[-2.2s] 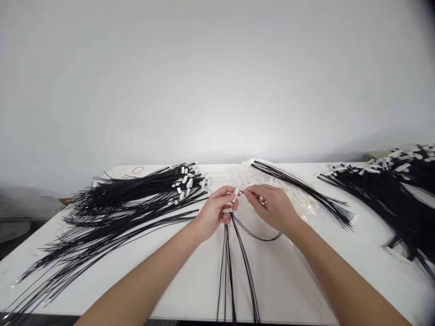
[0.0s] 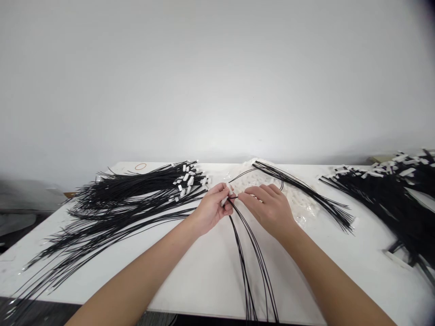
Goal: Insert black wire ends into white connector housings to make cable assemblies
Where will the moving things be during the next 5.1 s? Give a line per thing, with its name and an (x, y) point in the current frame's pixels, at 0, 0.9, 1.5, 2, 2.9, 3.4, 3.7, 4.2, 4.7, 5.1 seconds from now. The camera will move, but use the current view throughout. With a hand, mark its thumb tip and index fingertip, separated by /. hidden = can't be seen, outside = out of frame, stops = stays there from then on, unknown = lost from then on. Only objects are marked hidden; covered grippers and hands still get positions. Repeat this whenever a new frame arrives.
right hand: (248, 199)/(243, 199) (249, 200)/(248, 203) (282, 173)/(285, 171) (281, 193)/(271, 187) (240, 207)/(244, 215) (268, 186)/(260, 177) (311, 164)/(304, 165) (269, 186)/(269, 186) (259, 195)/(257, 199) (259, 194)/(257, 198)

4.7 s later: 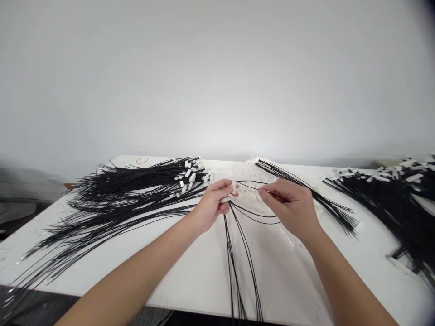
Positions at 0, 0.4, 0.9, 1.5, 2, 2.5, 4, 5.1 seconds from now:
black wire assembly with white connectors: (235, 205) (234, 205) (238, 214) (233, 204) stops
left hand: (234, 187)/(237, 188) (234, 187)/(237, 189) (241, 195)/(242, 199) (232, 187)/(233, 189) (232, 187)/(233, 189) (233, 186)/(232, 190) (232, 187)/(233, 189) (234, 188)/(235, 188)
right hand: (264, 194)/(261, 198) (264, 193)/(262, 197) (257, 199)/(252, 197) (244, 212)/(237, 215) (245, 210)/(240, 215) (246, 210)/(243, 215) (257, 192)/(258, 198) (260, 190)/(263, 196)

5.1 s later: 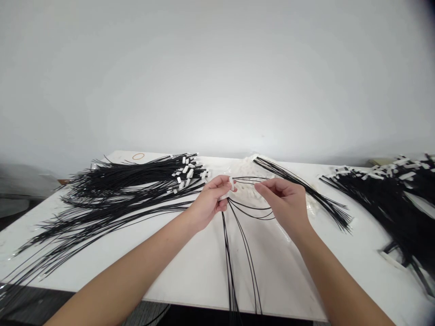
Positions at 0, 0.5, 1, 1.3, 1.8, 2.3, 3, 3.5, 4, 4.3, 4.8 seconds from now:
left hand: (232, 184)/(233, 184) (237, 188)/(237, 189) (238, 191)/(239, 193) (238, 189)/(239, 193) (228, 183)/(230, 184) (228, 181)/(229, 183) (229, 184)/(230, 186) (232, 184)/(234, 187) (233, 184)/(235, 187) (234, 185)/(236, 187) (241, 191)/(241, 194)
right hand: (258, 186)/(260, 192) (257, 192)/(253, 186) (254, 193)/(251, 191) (253, 193)/(252, 188) (243, 210)/(241, 215) (244, 206)/(241, 206) (347, 156)/(321, 153) (258, 194)/(254, 199) (257, 193)/(254, 199) (257, 194)/(253, 195) (253, 195)/(255, 200)

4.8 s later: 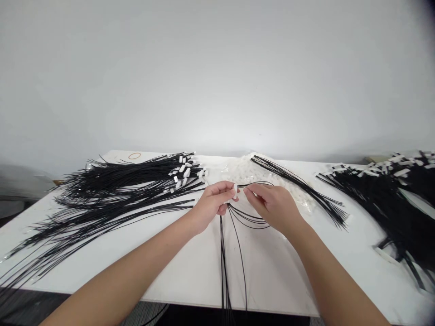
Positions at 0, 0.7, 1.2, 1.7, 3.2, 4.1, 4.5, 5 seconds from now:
left hand: (237, 190)/(238, 193) (237, 194)/(238, 197) (237, 194)/(238, 198) (236, 193)/(238, 195) (228, 185)/(226, 187) (231, 186)/(233, 188) (233, 187)/(234, 189) (236, 193)/(237, 196)
right hand: (249, 194)/(251, 199) (250, 194)/(260, 203) (249, 194)/(260, 202) (248, 195)/(253, 201) (349, 153)/(331, 154) (253, 191)/(252, 197) (254, 190)/(253, 196) (249, 193)/(247, 197)

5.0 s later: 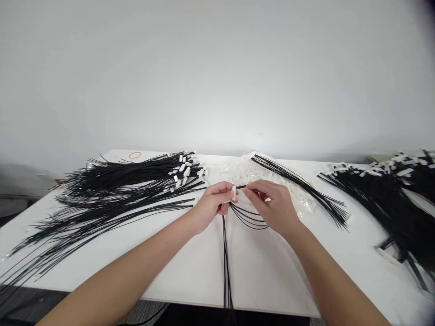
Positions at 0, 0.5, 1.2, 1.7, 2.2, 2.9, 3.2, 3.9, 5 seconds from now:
black wire assembly with white connectors: (233, 206) (234, 206) (228, 186) (233, 201) (230, 202) (229, 203) (230, 208) (226, 206) (224, 201)
left hand: (236, 192)/(236, 195) (235, 193)/(236, 196) (215, 174)/(216, 176) (232, 190)/(232, 195) (228, 185)/(226, 191) (229, 187)/(224, 193) (232, 186)/(226, 195) (227, 182)/(227, 189) (220, 181)/(219, 184)
right hand: (249, 192)/(247, 197) (247, 193)/(246, 197) (240, 190)/(243, 180) (244, 187)/(243, 200) (232, 213)/(233, 215) (232, 205)/(236, 215) (232, 209)/(235, 213) (240, 218)/(238, 217) (326, 180)/(305, 182)

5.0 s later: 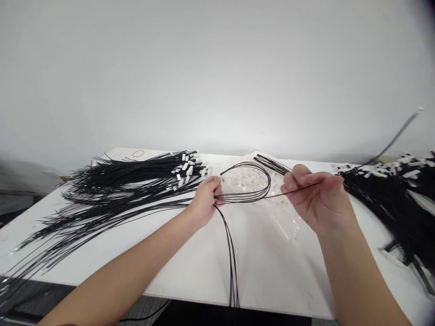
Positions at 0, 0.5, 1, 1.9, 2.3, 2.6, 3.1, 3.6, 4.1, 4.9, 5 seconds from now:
black wire assembly with white connectors: (228, 199) (228, 206) (228, 208) (229, 208) (228, 207) (229, 208) (228, 210) (229, 214) (230, 214) (227, 205) (227, 205)
left hand: (223, 179)/(222, 183) (227, 181)/(225, 186) (229, 182)/(225, 190) (230, 181)/(225, 190) (229, 180)/(225, 188) (229, 179)/(228, 185) (230, 179)/(226, 185) (233, 186)/(229, 190) (234, 187)/(229, 192) (230, 190)/(222, 194) (230, 190)/(222, 195)
right hand: (332, 179)/(310, 181) (262, 185)/(252, 178) (259, 180)/(257, 184) (260, 183)/(257, 185) (257, 190)/(252, 190) (257, 190)/(254, 192) (256, 188)/(258, 194) (249, 196)/(245, 196) (248, 196)/(244, 192) (241, 218)/(225, 224) (242, 218)/(226, 225)

